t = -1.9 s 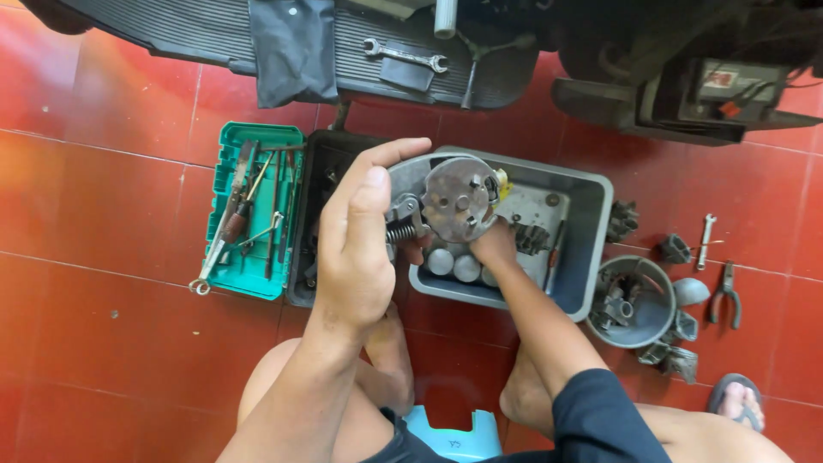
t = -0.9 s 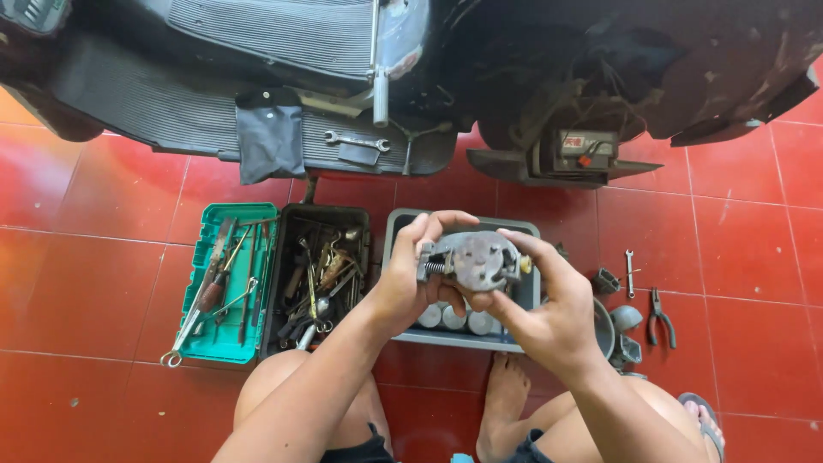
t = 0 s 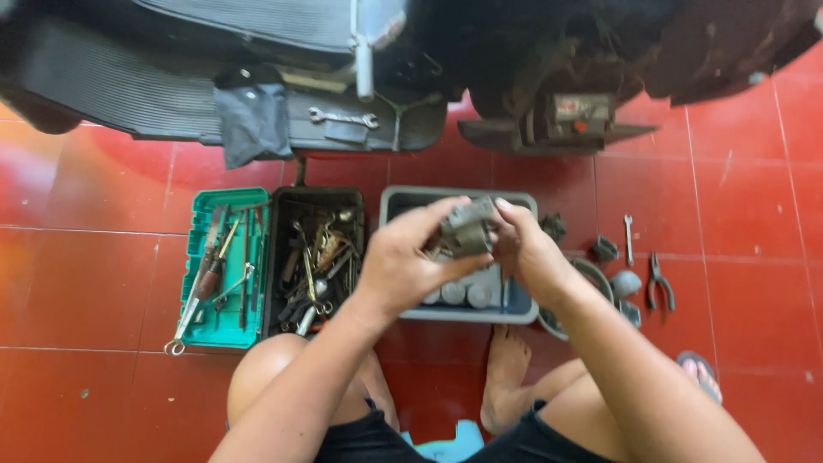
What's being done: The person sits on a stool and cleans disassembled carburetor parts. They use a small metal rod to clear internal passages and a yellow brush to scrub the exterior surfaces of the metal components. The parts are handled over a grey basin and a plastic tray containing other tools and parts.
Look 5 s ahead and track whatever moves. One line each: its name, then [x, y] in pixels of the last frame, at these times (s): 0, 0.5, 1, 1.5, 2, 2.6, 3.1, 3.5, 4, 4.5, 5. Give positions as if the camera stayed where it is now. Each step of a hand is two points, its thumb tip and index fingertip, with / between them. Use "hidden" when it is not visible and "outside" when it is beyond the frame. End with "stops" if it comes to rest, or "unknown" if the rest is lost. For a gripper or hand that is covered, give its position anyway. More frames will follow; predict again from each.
carburetor top with round pulley and spring: [468, 229] [445, 265] [481, 305] [500, 311] [510, 329] [520, 330] [527, 331] [530, 338] [528, 338] [481, 329] [416, 286]
carburetor with red hoses: [561, 305] [561, 305] [575, 303] [621, 331] [626, 298] [608, 326] [583, 284] [491, 234] [489, 222] stops
left hand: [492, 264]/[472, 200] [480, 290]/[464, 246] [519, 312]/[496, 288] [530, 307]/[528, 297] [541, 323]/[527, 305] [555, 328]/[536, 308] [551, 320]/[541, 312] [549, 331]/[537, 316] [540, 332]/[531, 316] [493, 322]/[487, 310] [432, 286]/[427, 268]
right hand: [499, 197]/[453, 210] [585, 282]/[583, 276] [566, 313]/[579, 300] [620, 339]/[632, 315] [622, 311]/[655, 289] [633, 322]/[598, 296] [594, 290]/[603, 279] [499, 232]/[498, 219] [505, 225]/[510, 220] [485, 268]/[482, 250] [482, 274]/[485, 258]

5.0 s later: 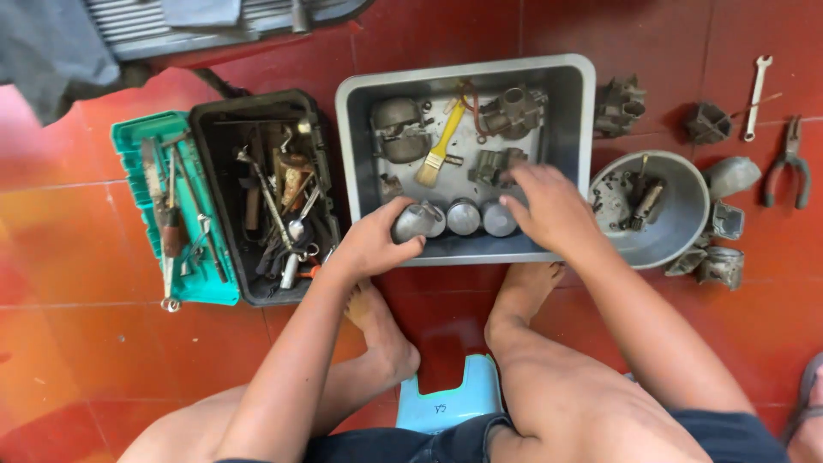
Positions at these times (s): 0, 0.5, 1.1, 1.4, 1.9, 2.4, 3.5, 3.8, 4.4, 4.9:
carburetor top with round pulley and spring: [414, 223] [425, 233] [432, 226] [435, 228] stops
bare grey carburetor body: [496, 167] [496, 167] [495, 162] [463, 202] [396, 211] [401, 224] [412, 222] stops
small metal cylindrical fitting: [454, 159] [454, 159] [454, 159] [454, 159] [541, 187] [649, 220] hidden hidden hidden hidden
left hand: [425, 240]/[421, 206] [430, 254]/[428, 221] [444, 213]/[437, 182] [483, 219]/[451, 164] [425, 218]/[392, 183] [433, 238]/[394, 197] [435, 227]/[391, 193] [434, 226]/[389, 192] [432, 222]/[388, 190] [437, 226]/[394, 193]
right hand: [503, 201]/[509, 175] [488, 216]/[493, 202] [494, 174]/[502, 150] [484, 207]/[477, 181] [457, 164]/[457, 156] [660, 216]/[649, 211] [433, 164]/[432, 131] [447, 141]/[449, 120] [442, 127]/[436, 116] [465, 162]/[468, 151]

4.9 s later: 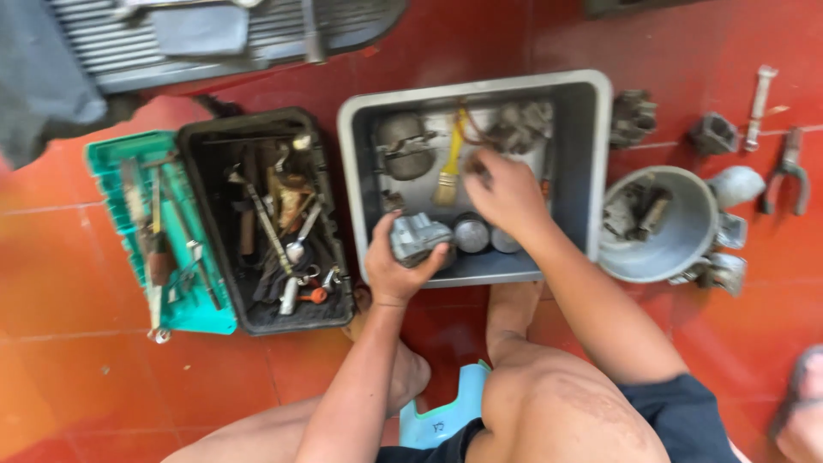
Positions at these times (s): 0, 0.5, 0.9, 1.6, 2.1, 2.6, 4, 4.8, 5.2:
carburetor with red hoses: [519, 126] [519, 126] [510, 127] [558, 223] [562, 224] [506, 190] [534, 151] stops
yellow-handled brush: [451, 161] [451, 161] [451, 161] [451, 161] [451, 161] [451, 161] [451, 161] [451, 161] [463, 132]
right hand: [469, 177]/[471, 164] [626, 225]/[640, 213] [501, 163]/[524, 111] [613, 203]/[557, 183] [545, 251]/[574, 186] [479, 208]/[508, 174] [644, 213]/[650, 197] [468, 191]/[444, 167] [453, 160]/[448, 149]

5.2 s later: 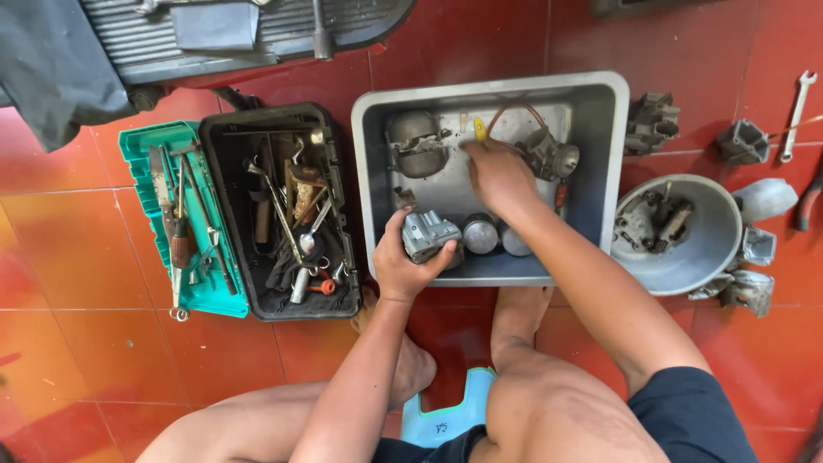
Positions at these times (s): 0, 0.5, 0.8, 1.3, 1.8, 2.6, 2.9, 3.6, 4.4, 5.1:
carburetor with red hoses: [549, 157] [549, 157] [549, 157] [549, 157] [549, 157] [549, 157] [549, 157] [549, 157] [549, 157] [601, 155]
bare grey carburetor body: [430, 235] [428, 233] [428, 233] [429, 235] [451, 256] [661, 252] [663, 251] [623, 246] [657, 272] [617, 281]
yellow-handled brush: [481, 132] [480, 128] [491, 146] [512, 177] stops
left hand: [455, 241]/[408, 209] [455, 241]/[409, 209] [455, 240]/[409, 207] [453, 245]/[409, 212] [480, 275]/[437, 227] [683, 232]/[661, 219] [676, 238]/[645, 212] [615, 213]/[628, 249] [662, 274]/[649, 238] [546, 180]/[524, 147]
right hand: [469, 160]/[465, 149] [457, 144]/[457, 140] [461, 150]/[469, 141] [556, 212]/[570, 207] [639, 262]/[640, 252] [705, 282]/[681, 257] [696, 275]/[692, 259] [695, 299]/[687, 262] [663, 275]/[650, 266] [644, 283]/[626, 282]

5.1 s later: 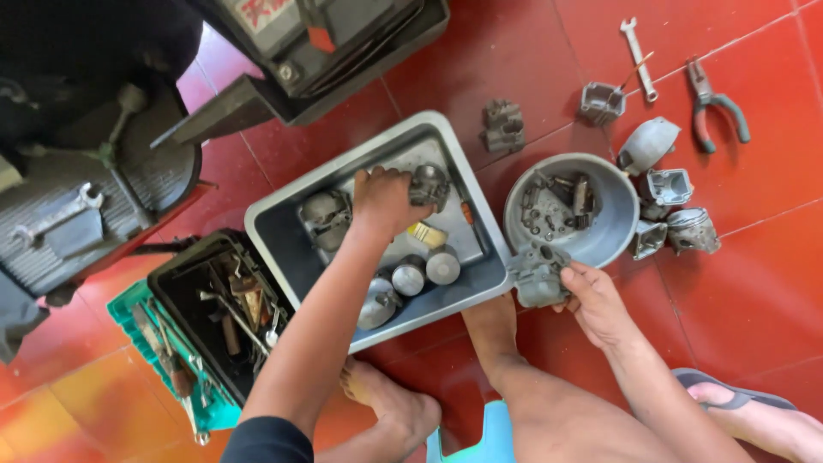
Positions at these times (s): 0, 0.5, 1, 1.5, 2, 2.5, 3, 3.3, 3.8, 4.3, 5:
carburetor with red hoses: [426, 188] [413, 164] stops
bare grey carburetor body: [540, 275] [534, 276] [531, 279] [527, 285] [530, 281] [530, 284] [532, 266] [505, 292] [479, 299] [489, 285] [467, 299]
yellow-handled brush: [422, 231] [422, 231] [422, 231] [404, 229] [373, 257] [332, 282] [154, 256] [367, 273] [422, 270] [419, 237] [493, 166]
left hand: [435, 210]/[407, 189] [424, 171]/[398, 163] [397, 169]/[384, 173] [388, 232]/[390, 218] [360, 278]/[355, 262] [325, 302]/[319, 292] [174, 290]/[178, 271] [353, 303]/[361, 291] [412, 310]/[430, 291] [420, 297]/[434, 257] [486, 177]/[488, 163]
right hand: [563, 269]/[550, 272] [557, 270]/[544, 275] [556, 273]/[543, 280] [553, 277]/[542, 288] [557, 275]/[543, 287] [556, 270]/[534, 262] [553, 249]/[534, 246] [523, 279]/[503, 280] [495, 279]/[489, 279] [510, 255]/[487, 257] [477, 273]/[469, 283]

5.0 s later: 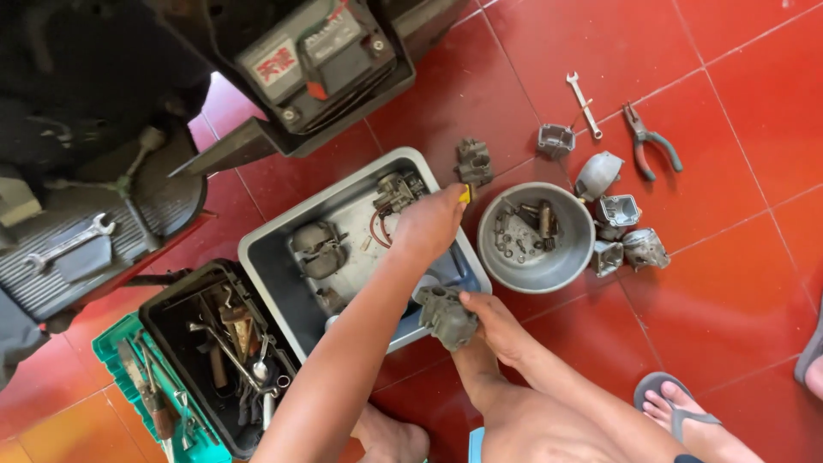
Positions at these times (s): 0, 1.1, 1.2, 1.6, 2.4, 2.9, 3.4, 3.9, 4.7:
bare grey carburetor body: [446, 316] [385, 311] [370, 313] [364, 315] [407, 305] [391, 308] [400, 309] [407, 305] [435, 293]
left hand: [458, 205]/[460, 193] [361, 307]/[381, 276] [338, 306]/[378, 279] [346, 296]/[390, 290] [353, 292]/[405, 275] [347, 302]/[406, 296] [368, 313]/[403, 289] [422, 329]/[387, 278] [437, 329]/[403, 276]
right hand: [454, 291]/[448, 302] [420, 339]/[415, 278] [425, 331]/[418, 288] [418, 335]/[413, 303] [402, 340]/[409, 278] [414, 354]/[419, 278] [435, 314]/[429, 283] [451, 291]/[429, 272] [472, 275]/[443, 251]

